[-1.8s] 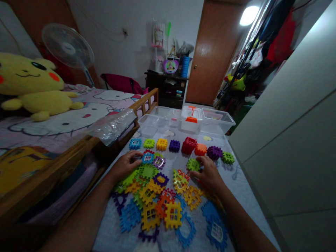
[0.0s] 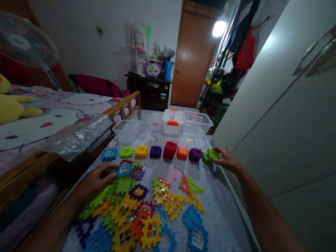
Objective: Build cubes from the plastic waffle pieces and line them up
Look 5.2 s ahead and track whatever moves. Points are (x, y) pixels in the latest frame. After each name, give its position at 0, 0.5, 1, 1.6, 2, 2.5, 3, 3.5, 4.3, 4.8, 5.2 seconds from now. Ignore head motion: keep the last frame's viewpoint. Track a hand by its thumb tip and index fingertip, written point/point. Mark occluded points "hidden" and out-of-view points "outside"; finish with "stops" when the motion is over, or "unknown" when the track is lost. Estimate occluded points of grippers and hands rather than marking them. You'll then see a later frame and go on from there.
blue window waffle piece: (124, 169) (124, 169) (124, 169) (124, 169) (124, 169) (124, 169) (130, 168) (143, 183) stops
yellow window waffle piece: (151, 231) (151, 231) (151, 231) (151, 231) (151, 231) (151, 231) (151, 231) (151, 231) (151, 231) (159, 223) (158, 217)
pile of colorful waffle pieces: (135, 210) (135, 210) (135, 210) (135, 210) (135, 210) (135, 210) (135, 210) (137, 213) (142, 208) (144, 205) (148, 201)
left hand: (118, 174)/(119, 168) (118, 174)/(119, 167) (118, 174)/(119, 168) (117, 173)/(119, 168) (117, 174)/(120, 169) (119, 175)/(124, 165) (123, 171)/(126, 167) (128, 185)/(142, 178) outside/(130, 199) (135, 242)/(137, 201) (146, 238)/(152, 201)
right hand: (214, 159)/(212, 152) (211, 162)/(207, 153) (213, 159)/(211, 151) (182, 182)/(177, 180) (181, 180)/(177, 179) (181, 180)/(177, 179) (181, 181)/(177, 180) (182, 180)/(179, 181) outside/(183, 201) (176, 230)/(173, 197) (159, 241)/(157, 201)

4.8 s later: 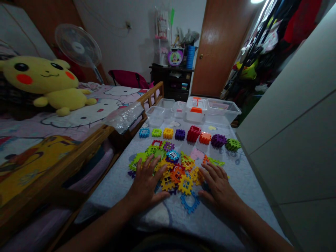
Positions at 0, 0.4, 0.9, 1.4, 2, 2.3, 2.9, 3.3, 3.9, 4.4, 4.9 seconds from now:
yellow window waffle piece: (186, 184) (185, 180) (188, 176) (201, 167) (204, 164) (203, 160) (207, 160) (207, 160) (204, 162) (206, 161) (208, 159)
left hand: (167, 194)/(167, 166) (175, 193)/(179, 169) (159, 167)/(159, 154) (146, 150)/(145, 150) (147, 153)/(147, 151) stops
right hand: (198, 194)/(197, 170) (185, 198)/(183, 170) (190, 184)/(187, 168) (200, 170)/(201, 161) (204, 171)/(198, 166) (204, 166)/(200, 164) (219, 157)/(217, 156) (204, 170)/(199, 169) (200, 166)/(195, 159) (198, 155)/(194, 155) (211, 155)/(208, 152)

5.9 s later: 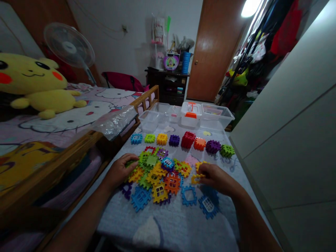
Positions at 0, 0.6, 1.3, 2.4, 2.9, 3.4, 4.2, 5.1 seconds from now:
yellow window waffle piece: (201, 167) (201, 167) (201, 167) hidden (187, 174) (179, 179) (179, 177) (163, 136)
yellow square frame waffle piece: (197, 180) (194, 185) (194, 185) (192, 185) hidden hidden hidden hidden
left hand: (139, 163)/(139, 161) (139, 163)/(139, 161) (140, 163)/(139, 161) (139, 163)/(139, 161) (141, 166)/(142, 157) (174, 190)/(179, 173) (174, 187)/(177, 175) (157, 140)/(163, 133)
right hand: (203, 180)/(201, 179) (202, 178)/(198, 169) (218, 170)/(214, 167) (199, 192)/(192, 183) (190, 182)/(184, 168) (180, 189)/(177, 171) (179, 187)/(179, 167) (190, 171)/(187, 157)

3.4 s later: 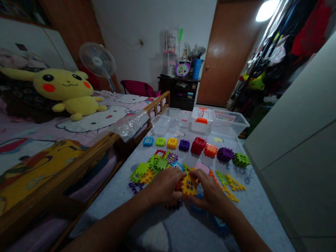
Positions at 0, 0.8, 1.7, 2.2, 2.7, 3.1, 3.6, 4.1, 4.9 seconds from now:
purple window waffle piece: (172, 157) (172, 157) (172, 157) (172, 157) (174, 161) (174, 161) (173, 154) (191, 177) (228, 150)
yellow window waffle piece: (189, 185) (189, 183) (173, 140) stops
left hand: (183, 196)/(189, 179) (184, 193)/(187, 181) (168, 144)/(173, 138) (167, 150)/(171, 146) (171, 163)/(171, 163) (172, 168)/(175, 159) (172, 156)/(175, 155) (193, 173)/(195, 162) (148, 154)/(147, 153)
right hand: (190, 195)/(188, 177) (188, 194)/(189, 173) (200, 178)/(198, 164) (197, 179)/(193, 170) (197, 180)/(195, 179) (196, 181)/(193, 176) (197, 180)/(193, 176) (192, 185)/(189, 167) (229, 156)/(227, 147)

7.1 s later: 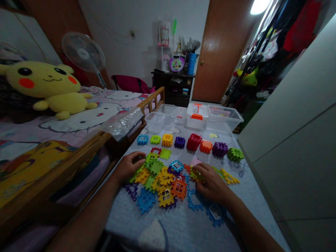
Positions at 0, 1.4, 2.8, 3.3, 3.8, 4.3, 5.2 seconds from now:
blue window waffle piece: (176, 167) (176, 167) (175, 166) (185, 168) (182, 169) (183, 175) (178, 168)
blue window waffle piece: (215, 212) (215, 212) (215, 212) (215, 212) (215, 212) (214, 209) (195, 184)
left hand: (146, 160)/(146, 157) (146, 161)/(148, 159) (145, 160)/(147, 159) (146, 160)/(150, 157) (179, 179)/(183, 158) (184, 186)/(184, 167) (177, 176)/(181, 160)
right hand: (200, 182)/(191, 173) (209, 176)/(203, 162) (174, 171)/(178, 163) (190, 172)/(186, 160) (191, 176)/(184, 163) (217, 204)/(207, 187) (200, 188)/(196, 182)

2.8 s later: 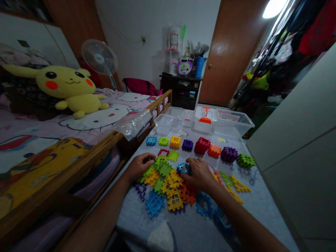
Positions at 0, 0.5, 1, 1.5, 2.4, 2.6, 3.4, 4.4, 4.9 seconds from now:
blue window waffle piece: (183, 169) (193, 171) (191, 173) (191, 178) (186, 170) (184, 169) (185, 172) (188, 174) (187, 174)
blue window waffle piece: (223, 221) (223, 221) (223, 221) (224, 217) (204, 189) (202, 171) (196, 173) (192, 173) (191, 174)
left hand: (155, 161)/(156, 160) (155, 161)/(158, 158) (188, 182)/(192, 161) (193, 190)/(193, 170) (185, 179)/(190, 163) (184, 178)/(188, 162) (184, 179)/(188, 163) (185, 183)/(190, 165) (185, 183)/(191, 165)
right hand: (183, 173)/(186, 166) (199, 176)/(195, 163) (200, 180)/(193, 166) (227, 211)/(216, 193) (210, 193)/(206, 186) (206, 167)/(205, 181) (202, 180)/(199, 166) (198, 178)/(198, 168) (198, 177)/(197, 169)

